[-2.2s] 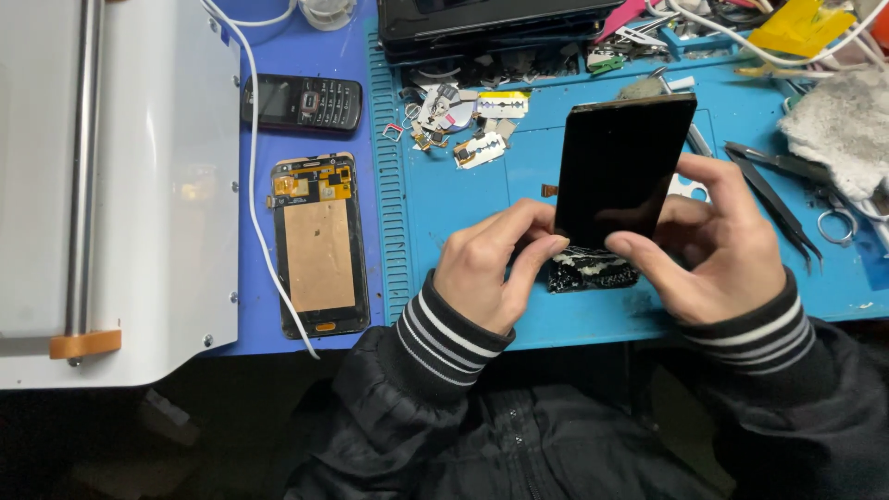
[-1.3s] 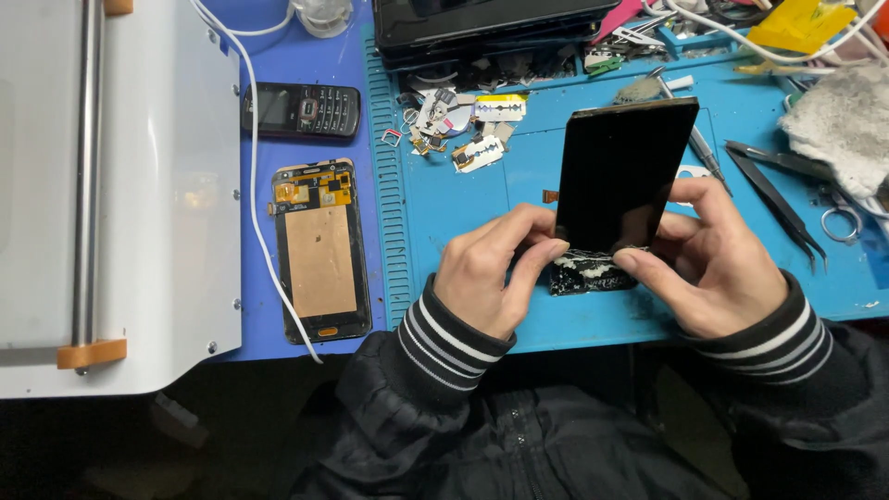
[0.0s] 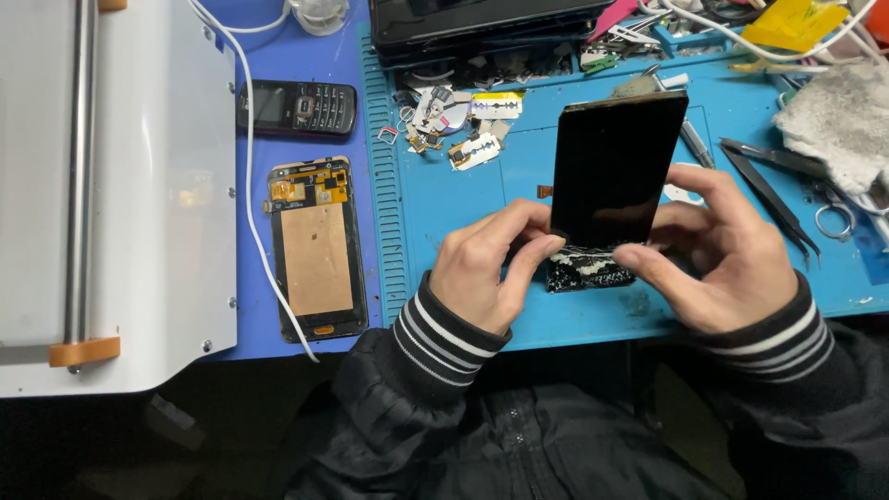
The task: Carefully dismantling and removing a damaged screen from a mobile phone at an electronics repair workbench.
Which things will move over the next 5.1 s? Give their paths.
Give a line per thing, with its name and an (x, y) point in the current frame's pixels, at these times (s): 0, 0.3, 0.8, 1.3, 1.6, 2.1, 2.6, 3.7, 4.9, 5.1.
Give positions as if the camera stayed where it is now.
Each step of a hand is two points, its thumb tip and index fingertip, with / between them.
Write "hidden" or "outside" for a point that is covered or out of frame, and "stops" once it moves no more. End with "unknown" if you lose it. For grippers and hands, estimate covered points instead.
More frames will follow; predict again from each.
black cracked phone screen: (611, 186) (611, 186) (611, 184) (614, 187) (620, 192) (618, 191) (610, 187) (614, 186) (608, 206) (608, 205)
right hand: (625, 261)/(652, 181) (635, 253)/(665, 187) (622, 252)/(661, 179) (614, 257)/(643, 185) (644, 275)/(649, 209) (634, 258)/(645, 246) (627, 241)/(651, 239) (659, 263)/(654, 228) (650, 271)/(636, 239) (625, 262)/(632, 245)

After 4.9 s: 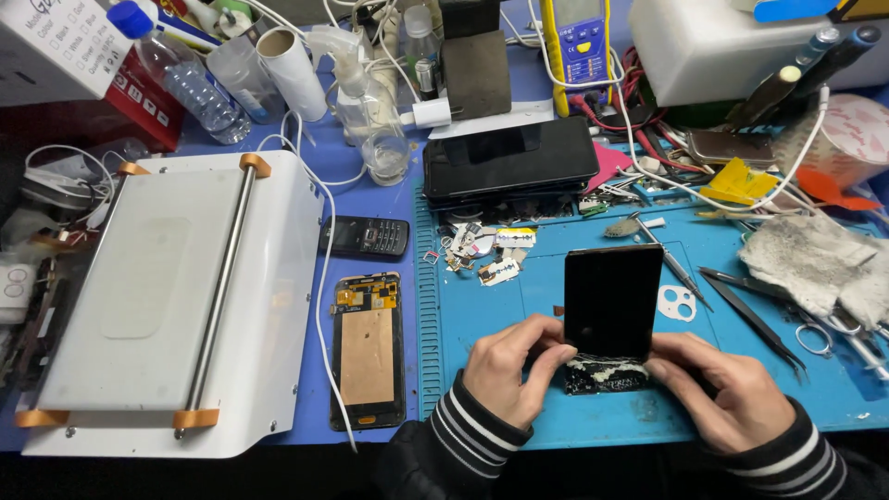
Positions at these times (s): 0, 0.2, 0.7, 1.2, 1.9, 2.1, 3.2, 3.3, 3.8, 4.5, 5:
black cracked phone screen: (610, 315) (609, 314) (609, 312) (605, 310) (596, 302) (573, 293) (539, 307) stops
left hand: (568, 349)/(567, 342) (568, 349)/(565, 341) (567, 346)/(566, 339) (564, 346)/(561, 339) (586, 369)/(578, 334) (583, 344)/(600, 298) (540, 328)/(567, 269) (543, 329)/(571, 271) (545, 326)/(568, 269) (537, 325)/(576, 281) (544, 327)/(575, 279)
right hand: (656, 375)/(640, 345) (632, 366)/(638, 351) (672, 367)/(652, 337) (664, 364)/(643, 345) (648, 325)/(634, 300) (631, 314)/(639, 271) (570, 402)/(580, 294) (569, 408)/(579, 295) (576, 396)/(568, 306) (576, 378)/(565, 319) (575, 387)/(570, 317)

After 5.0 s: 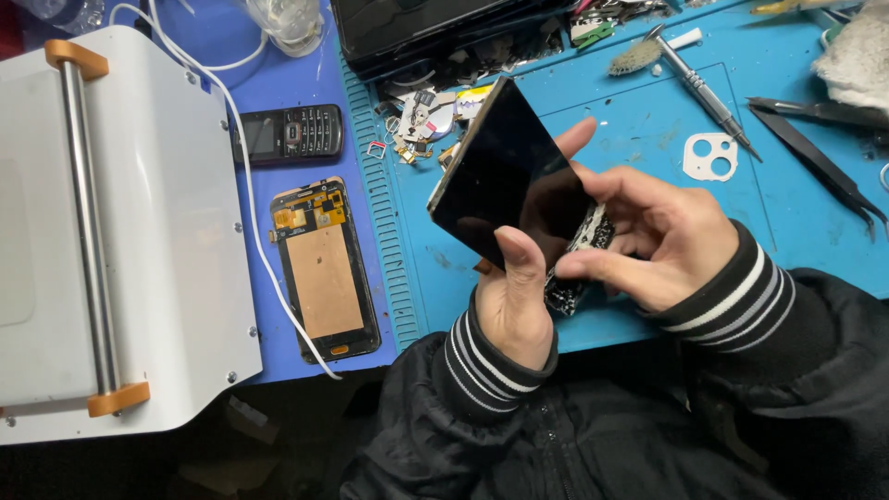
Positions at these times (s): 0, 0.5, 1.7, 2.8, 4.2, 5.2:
black cracked phone screen: (521, 192) (524, 195) (507, 195) (479, 192) (480, 205) (469, 211)
pale clump of adhesive residue: hidden hidden (589, 264) (590, 236) (624, 190) (565, 168)
left hand: (513, 230)/(566, 137) (513, 227)/(563, 135) (473, 202)/(576, 141) (442, 190)/(535, 141) (426, 189)/(533, 141) (446, 191)/(523, 163)
right hand: (572, 275)/(566, 186) (571, 273)/(565, 182) (590, 241)/(565, 192) (579, 296)/(561, 197) (607, 212)/(612, 187) (603, 211)/(597, 219)

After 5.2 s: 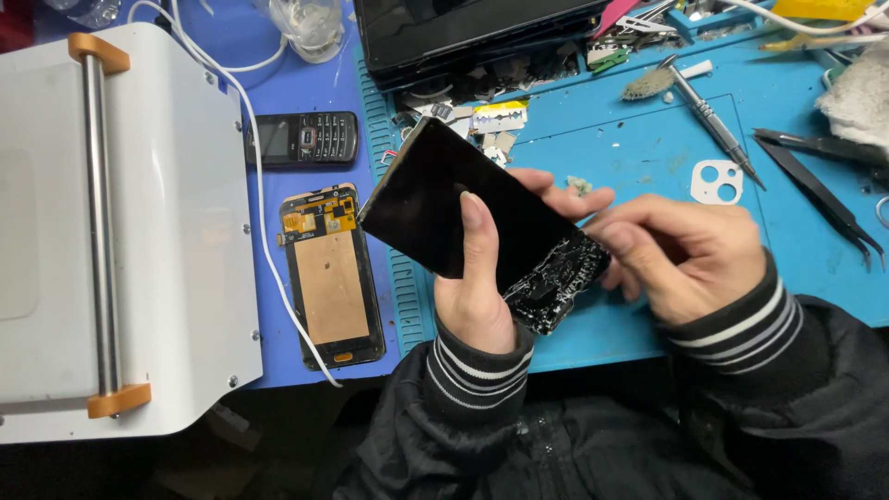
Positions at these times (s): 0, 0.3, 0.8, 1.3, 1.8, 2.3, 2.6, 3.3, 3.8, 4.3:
black cracked phone screen: (483, 222) (490, 221) (504, 223) (486, 224) (476, 225) (475, 226) (493, 224) (477, 228) stops
left hand: (468, 201)/(541, 179) (491, 204)/(550, 189) (480, 195)/(555, 190) (485, 194)/(541, 193) (472, 193)/(519, 186) (466, 195)/(514, 188) (484, 197)/(537, 194) (467, 201)/(515, 186) (474, 199)/(520, 188) (486, 205)/(524, 192)
right hand: (610, 228)/(603, 235) (585, 250)/(569, 218) (589, 254)/(575, 252) (596, 257)/(561, 220) (591, 269)/(555, 238) (589, 272)/(554, 239) (581, 259)/(563, 223) (579, 275)/(551, 214) (574, 268)/(551, 213) (574, 264)/(554, 215)

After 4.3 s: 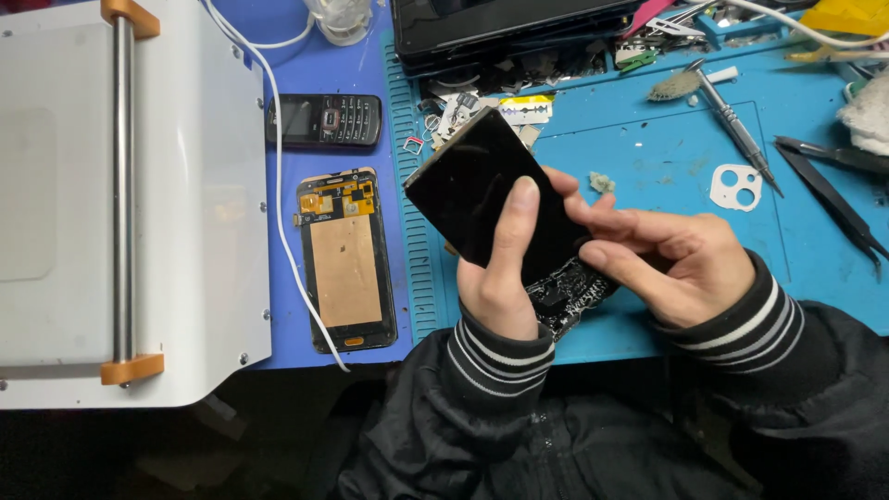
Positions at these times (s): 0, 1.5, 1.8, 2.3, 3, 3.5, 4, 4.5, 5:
left hand: (525, 194)/(561, 184) (497, 191)/(533, 173) (541, 203)/(565, 182) (554, 216)/(570, 186) (532, 206)/(557, 184) (543, 214)/(568, 187) (545, 210)/(573, 188) (533, 200)/(569, 185) (524, 198)/(555, 176)
right hand: (597, 261)/(579, 211) (612, 284)/(579, 246) (595, 256)/(577, 217) (595, 261)/(580, 217) (589, 275)/(575, 215) (592, 262)/(578, 218) (596, 265)/(582, 218) (595, 259)/(580, 213) (597, 268)/(575, 210)

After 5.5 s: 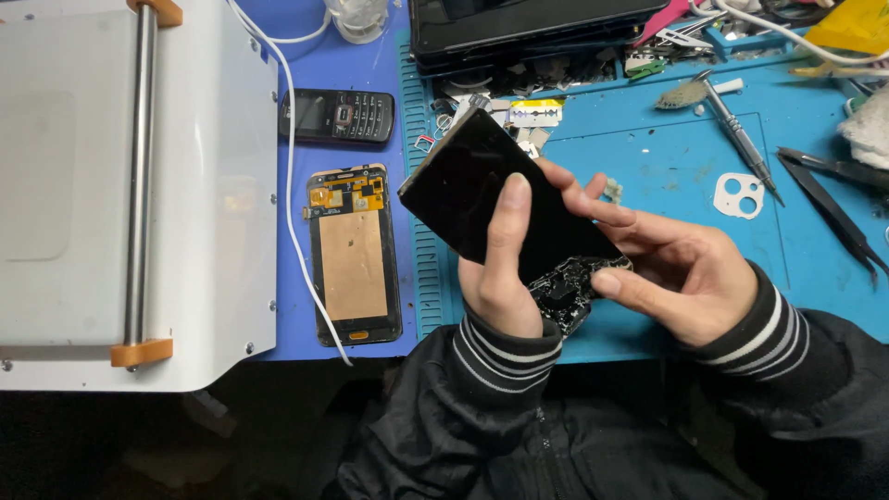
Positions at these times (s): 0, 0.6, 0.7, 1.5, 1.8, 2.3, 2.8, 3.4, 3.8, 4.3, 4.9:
left hand: (520, 193)/(552, 172) (542, 201)/(567, 177) (557, 209)/(579, 185) (509, 191)/(552, 173) (552, 211)/(583, 184) (550, 206)/(581, 182) (527, 189)/(566, 174) (538, 192)/(575, 174) (493, 176)/(541, 168) (507, 189)/(548, 174) (498, 187)/(544, 170)
right hand: (601, 285)/(576, 206) (606, 282)/(587, 211) (602, 275)/(588, 216) (598, 284)/(579, 207) (592, 279)/(587, 220) (601, 276)/(589, 227) (600, 290)/(590, 214) (605, 280)/(593, 208) (591, 286)/(573, 202) stops

